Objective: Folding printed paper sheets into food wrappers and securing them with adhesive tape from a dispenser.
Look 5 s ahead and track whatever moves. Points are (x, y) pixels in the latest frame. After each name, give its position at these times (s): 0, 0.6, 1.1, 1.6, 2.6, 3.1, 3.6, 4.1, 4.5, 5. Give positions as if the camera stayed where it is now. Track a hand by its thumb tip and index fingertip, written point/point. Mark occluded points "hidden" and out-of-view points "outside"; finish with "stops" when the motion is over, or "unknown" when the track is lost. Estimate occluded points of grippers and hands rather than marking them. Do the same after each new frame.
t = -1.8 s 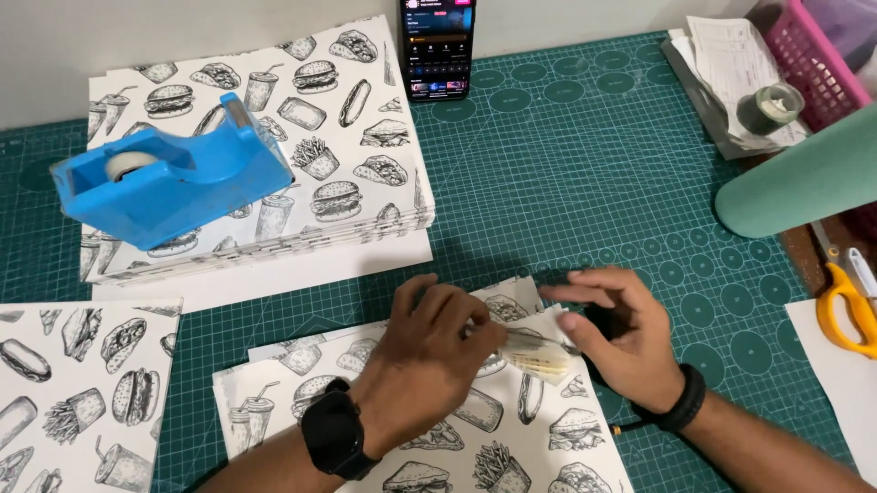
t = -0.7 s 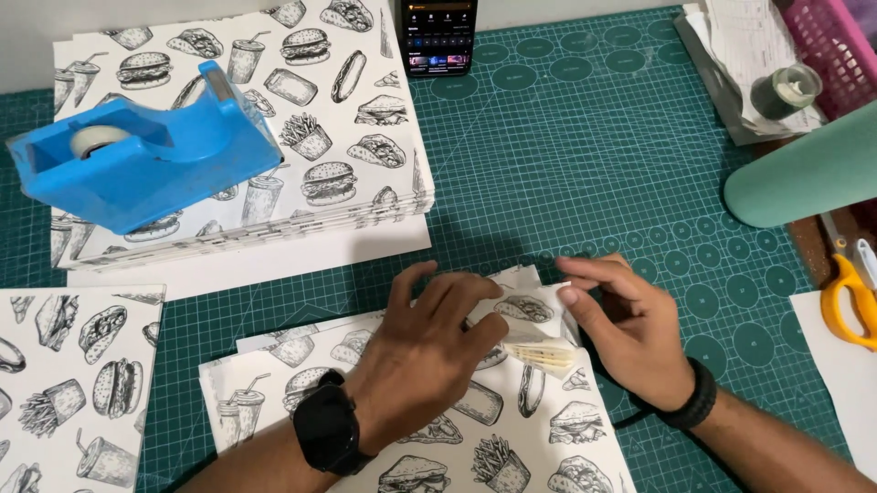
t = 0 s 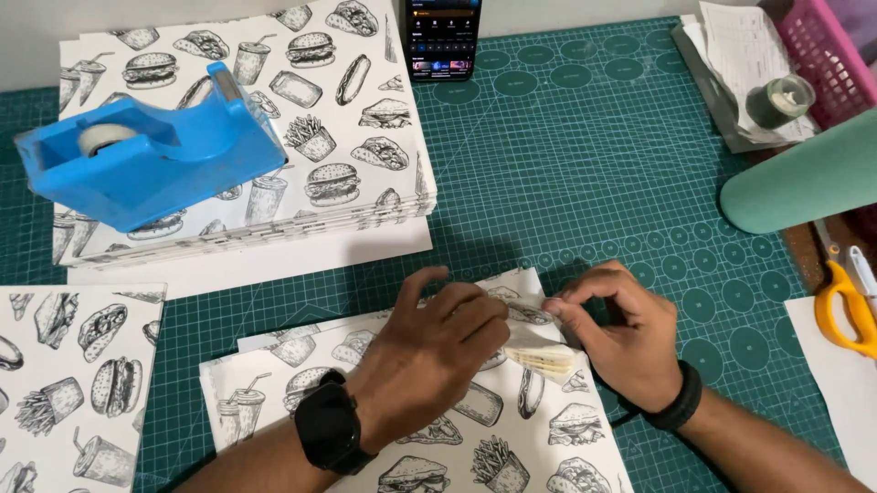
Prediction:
left hand: (485, 331)/(501, 334) (489, 334)/(501, 337) (479, 335)/(516, 327) (490, 329)/(512, 329) (465, 335)/(508, 332) (466, 328)/(510, 327) (460, 329)/(502, 334) (454, 336)/(504, 334) (480, 343)/(500, 330) (471, 334)/(494, 331)
right hand: (549, 310)/(567, 302) (549, 316)/(569, 300) (554, 303)/(569, 281) (554, 318)/(569, 310) (560, 305)/(566, 276) (565, 319)/(572, 310) (541, 309)/(550, 281) (539, 320)/(548, 285) (565, 298)/(561, 288) (546, 313)/(555, 289)

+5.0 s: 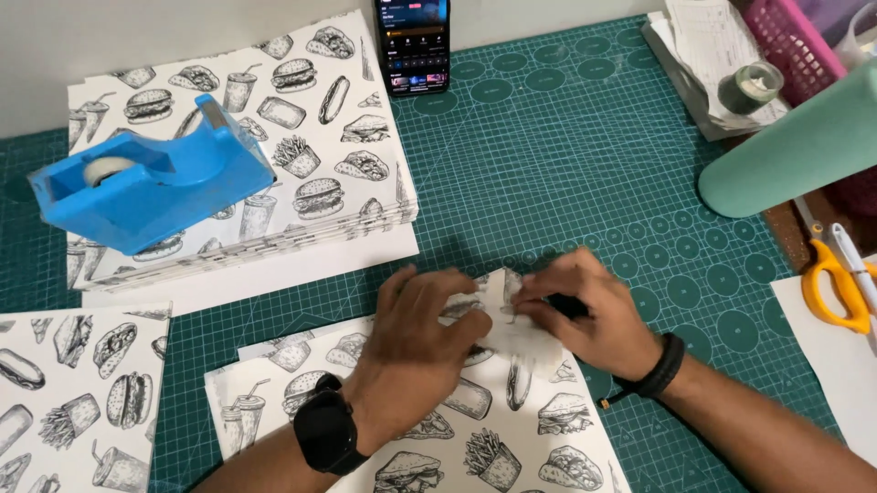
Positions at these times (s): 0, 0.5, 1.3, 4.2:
thick bundle of food-print sheets: (412, 430) (411, 429) (410, 426) (451, 402)
right hand: (527, 306)/(532, 283) (520, 304)/(510, 279) (514, 309)/(508, 297) (533, 332)/(512, 317)

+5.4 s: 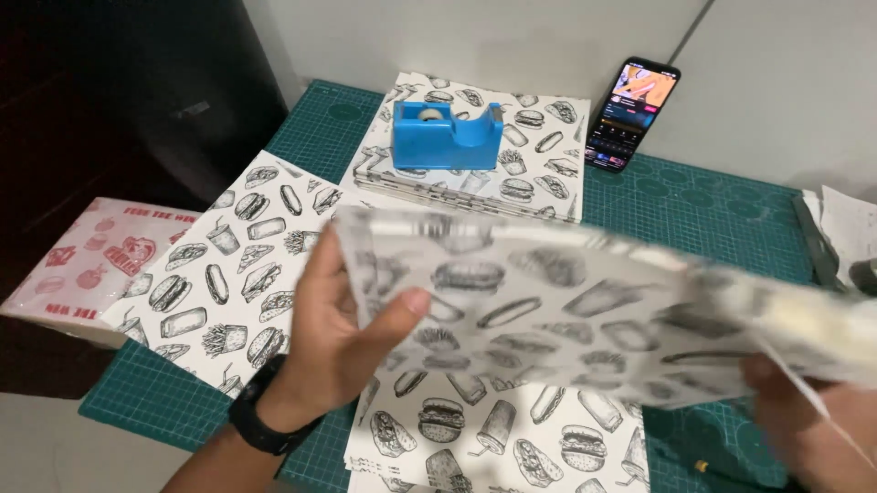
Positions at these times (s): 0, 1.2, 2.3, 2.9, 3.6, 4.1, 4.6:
thick bundle of food-print sheets: (582, 312) (600, 323) (584, 313) (577, 328) (530, 387) (544, 361) (539, 371)
left hand: (425, 295)/(401, 241) (442, 311)/(454, 290) (446, 329)/(459, 296) (435, 342)/(447, 323) (402, 364)/(399, 370) (132, 271)/(121, 278) (146, 276)/(149, 289)
right hand: (755, 362)/(776, 353) (737, 349)/(763, 320) (745, 390)/(767, 341) (734, 386)/(755, 342) (646, 357)/(631, 330) (641, 362)/(638, 343) unknown

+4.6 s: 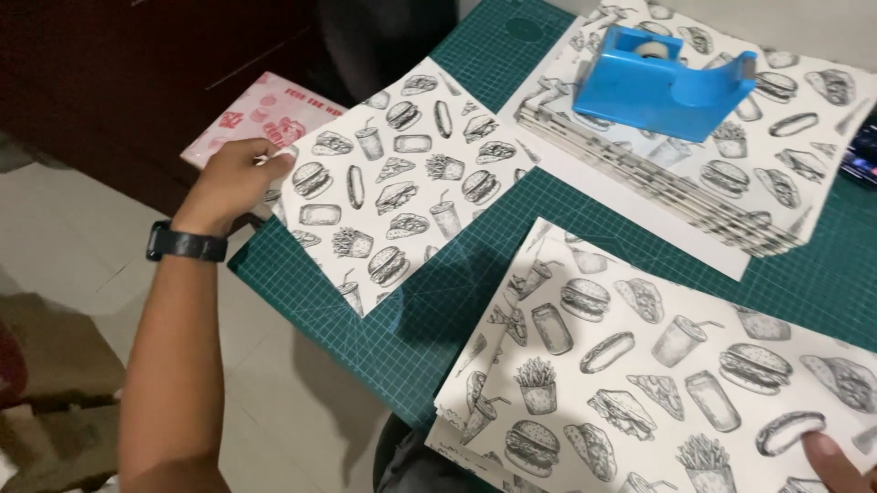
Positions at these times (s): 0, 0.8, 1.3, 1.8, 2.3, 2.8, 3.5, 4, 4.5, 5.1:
thick bundle of food-print sheets: (649, 390) (638, 409) (661, 414) (775, 414) hidden hidden hidden hidden hidden hidden
thin bundle of food-print sheets: (397, 181) (393, 204) (427, 230) (467, 261) (662, 409) (654, 407) (649, 412) (699, 422) (802, 390) (777, 390)
left hand: (296, 162)/(295, 175) (307, 213)/(310, 201) unknown

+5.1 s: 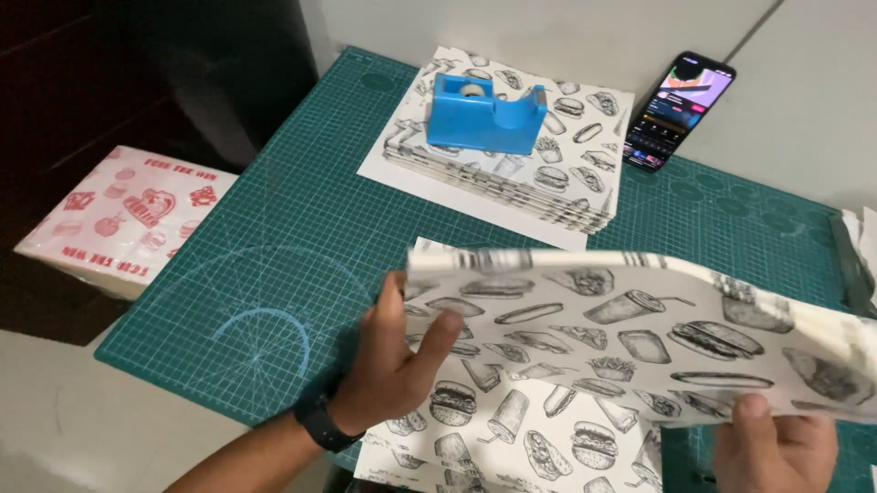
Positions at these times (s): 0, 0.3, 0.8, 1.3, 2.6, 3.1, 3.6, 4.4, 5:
blue tape dispenser: (485, 119) (485, 119) (485, 119) (485, 119) (485, 119) (485, 121) (477, 106) (324, 13) (371, 32)
thin bundle of food-print sheets: (617, 333) (605, 356) (612, 352) (613, 371) hidden (677, 401) (632, 315) (511, 85) (512, 117)
left hand: (451, 316)/(446, 297) (445, 331)/(437, 300) (452, 333)/(459, 346) (446, 344)/(438, 327) (532, 287)/(522, 300) (484, 137)/(498, 60) (475, 122)/(466, 59) (336, 18)/(255, 2) (387, 41)/(317, 32)
right hand: (750, 390)/(773, 370) (758, 418)/(796, 344) (733, 411)/(746, 474) (717, 404)/(740, 418) unknown

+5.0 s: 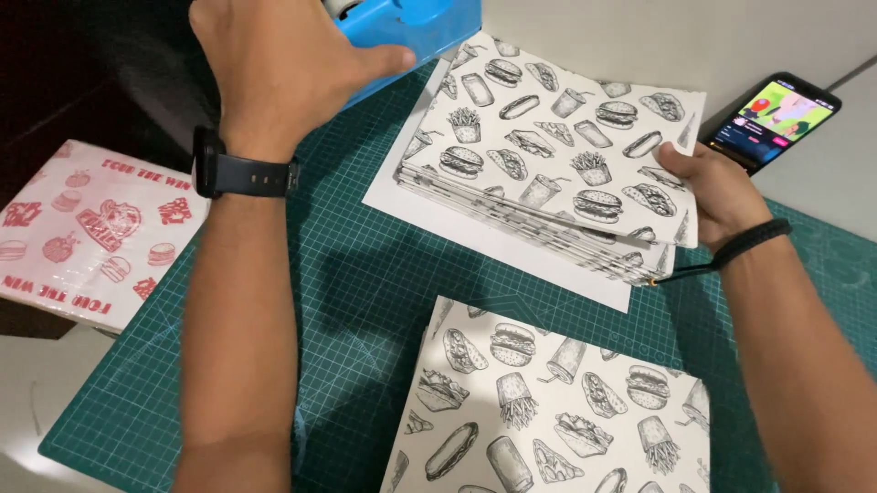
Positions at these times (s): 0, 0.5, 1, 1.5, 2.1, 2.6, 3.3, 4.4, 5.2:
blue tape dispenser: (391, 34) (442, 42) (477, 59) (522, 112) (516, 118) (533, 116) stops
left hand: (410, 44)/(318, 35) (449, 76)/(381, 16) (477, 95)/(438, 14) (519, 143)/(506, 71) (517, 148)/(492, 99) (544, 182)/(555, 88) (534, 224)/(527, 213) (534, 209)/(539, 207) (671, 372)/(668, 359)
right hand: (660, 152)/(652, 143) (655, 151)/(651, 141) (654, 151)/(661, 145) (655, 151)/(684, 145) (718, 133)/(740, 116) (587, 245)/(591, 216) (602, 242)/(597, 211) (638, 134)/(643, 124) (703, 424)/(731, 381)

